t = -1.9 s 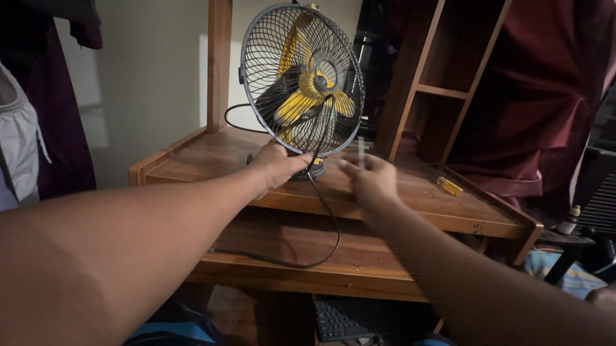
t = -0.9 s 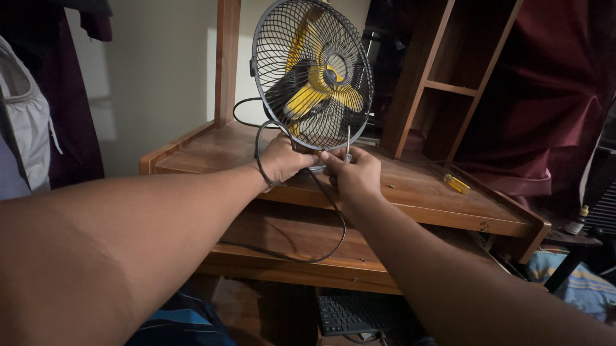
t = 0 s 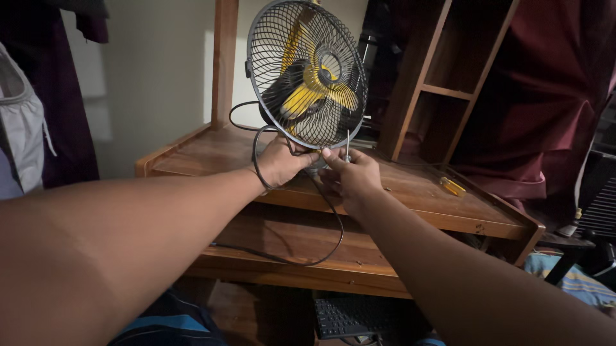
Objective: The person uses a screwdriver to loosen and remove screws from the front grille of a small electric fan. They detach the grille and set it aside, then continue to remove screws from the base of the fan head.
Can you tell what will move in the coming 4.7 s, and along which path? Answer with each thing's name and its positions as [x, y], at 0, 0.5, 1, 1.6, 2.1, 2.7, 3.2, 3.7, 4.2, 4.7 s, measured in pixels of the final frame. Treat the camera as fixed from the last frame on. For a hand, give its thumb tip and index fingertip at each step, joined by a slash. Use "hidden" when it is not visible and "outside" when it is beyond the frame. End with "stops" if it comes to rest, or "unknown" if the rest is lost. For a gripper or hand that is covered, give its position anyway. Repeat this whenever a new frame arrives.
left hand: [317, 157]/[322, 147] [315, 149]/[313, 150] [315, 146]/[302, 159] [314, 145]/[307, 158] [314, 150]/[309, 155] [315, 158]/[311, 150] [316, 155]/[315, 155] [315, 147]/[312, 154] stops
right hand: [325, 149]/[328, 153] [326, 150]/[329, 153] [327, 150]/[333, 157] [323, 154]/[332, 158] [321, 158]/[331, 158] [323, 157]/[332, 160] [323, 154]/[329, 160] [326, 150]/[333, 155] [323, 150]/[325, 156] [339, 155]/[334, 154]

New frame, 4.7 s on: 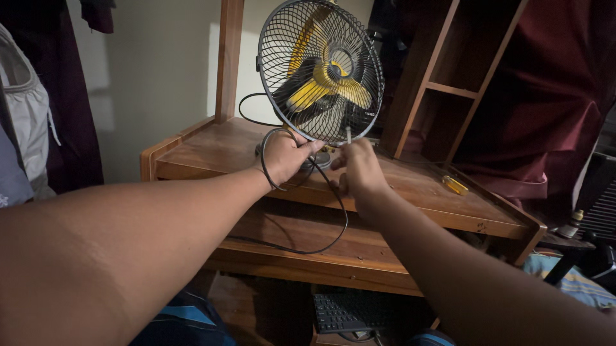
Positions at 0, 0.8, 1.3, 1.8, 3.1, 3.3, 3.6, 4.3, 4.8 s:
clear-handled screwdriver: [349, 141] [342, 168] [341, 167] [341, 161] [338, 156] [336, 154] [350, 163] [342, 157] [351, 162]
right hand: [346, 150]/[340, 149] [335, 173]/[332, 151] [332, 172]/[330, 151] [349, 171]/[328, 154] [341, 162]/[337, 158] [338, 151]/[339, 157] [344, 153]/[341, 157] [347, 156]/[347, 160] [348, 151]/[346, 154]

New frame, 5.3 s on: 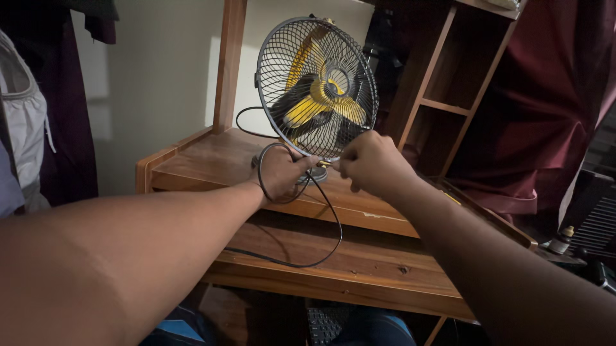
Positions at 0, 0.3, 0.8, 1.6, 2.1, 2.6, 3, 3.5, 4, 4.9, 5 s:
right hand: [340, 167]/[345, 172] [335, 163]/[333, 169] [340, 163]/[332, 170] [345, 164]/[338, 168] [339, 167]/[331, 171] [342, 180]/[334, 169] [347, 163]/[340, 165] [335, 169]/[330, 162] [339, 165]/[337, 163] [336, 166]/[330, 169] [333, 170]/[328, 172]

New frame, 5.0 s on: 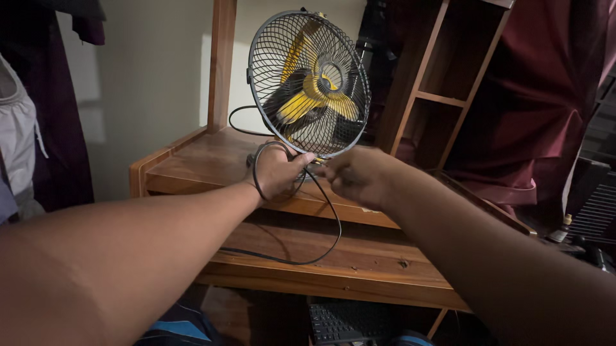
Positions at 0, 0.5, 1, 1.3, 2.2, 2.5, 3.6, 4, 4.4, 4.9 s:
left hand: [311, 155]/[309, 160] [315, 156]/[308, 164] [315, 157]/[306, 166] [315, 157]/[315, 162] [314, 161]/[296, 171] [310, 159]/[306, 165] [312, 162]/[303, 168] [312, 163]/[299, 171] [312, 163]/[302, 170] [313, 161]/[308, 166]
right hand: [328, 165]/[323, 167] [337, 157]/[329, 157] [330, 169]/[324, 164] [325, 156]/[318, 155] [337, 159]/[328, 160] [320, 173]/[320, 168] [328, 165]/[319, 163] [325, 170]/[318, 168] [326, 165]/[316, 164] [322, 173]/[320, 167]

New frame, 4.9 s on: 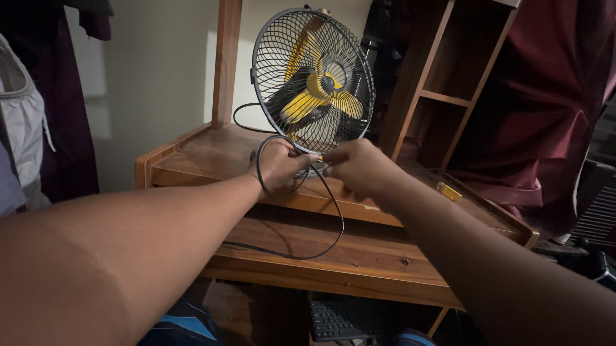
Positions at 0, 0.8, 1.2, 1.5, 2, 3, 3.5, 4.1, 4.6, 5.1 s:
right hand: [326, 170]/[324, 165] [331, 171]/[326, 167] [333, 163]/[325, 160] [330, 164]/[325, 166] [333, 157]/[327, 162] [337, 158]/[333, 161] [331, 168]/[320, 165] [326, 170]/[323, 170] [335, 163]/[329, 164] [329, 168]/[325, 171]

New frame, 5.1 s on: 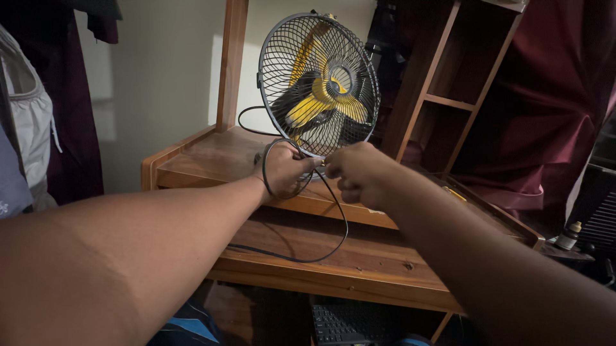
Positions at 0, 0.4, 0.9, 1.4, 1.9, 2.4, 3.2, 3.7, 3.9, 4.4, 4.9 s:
clear-handled screwdriver: [327, 166] [332, 169] [329, 166] [327, 166] [333, 166] [323, 169] [321, 168] [334, 175] [332, 179] [357, 187] [385, 190]
left hand: [321, 164]/[310, 172] [319, 161]/[311, 166] [319, 162]/[316, 167] [317, 169]/[317, 167] [318, 162]/[310, 170] [314, 169]/[310, 175] [314, 163]/[315, 169] [315, 166]/[313, 165] [316, 164]/[317, 160] [317, 168]/[309, 167] [309, 165]/[297, 166]
right hand: [332, 170]/[328, 173] [330, 165]/[331, 168] [332, 169]/[329, 172] [335, 170]/[328, 167] [337, 161]/[335, 161] [326, 172]/[323, 171] [333, 175]/[334, 178] [335, 168]/[331, 172] [339, 182]/[332, 183] [354, 188]/[348, 186] [333, 190]/[334, 193]

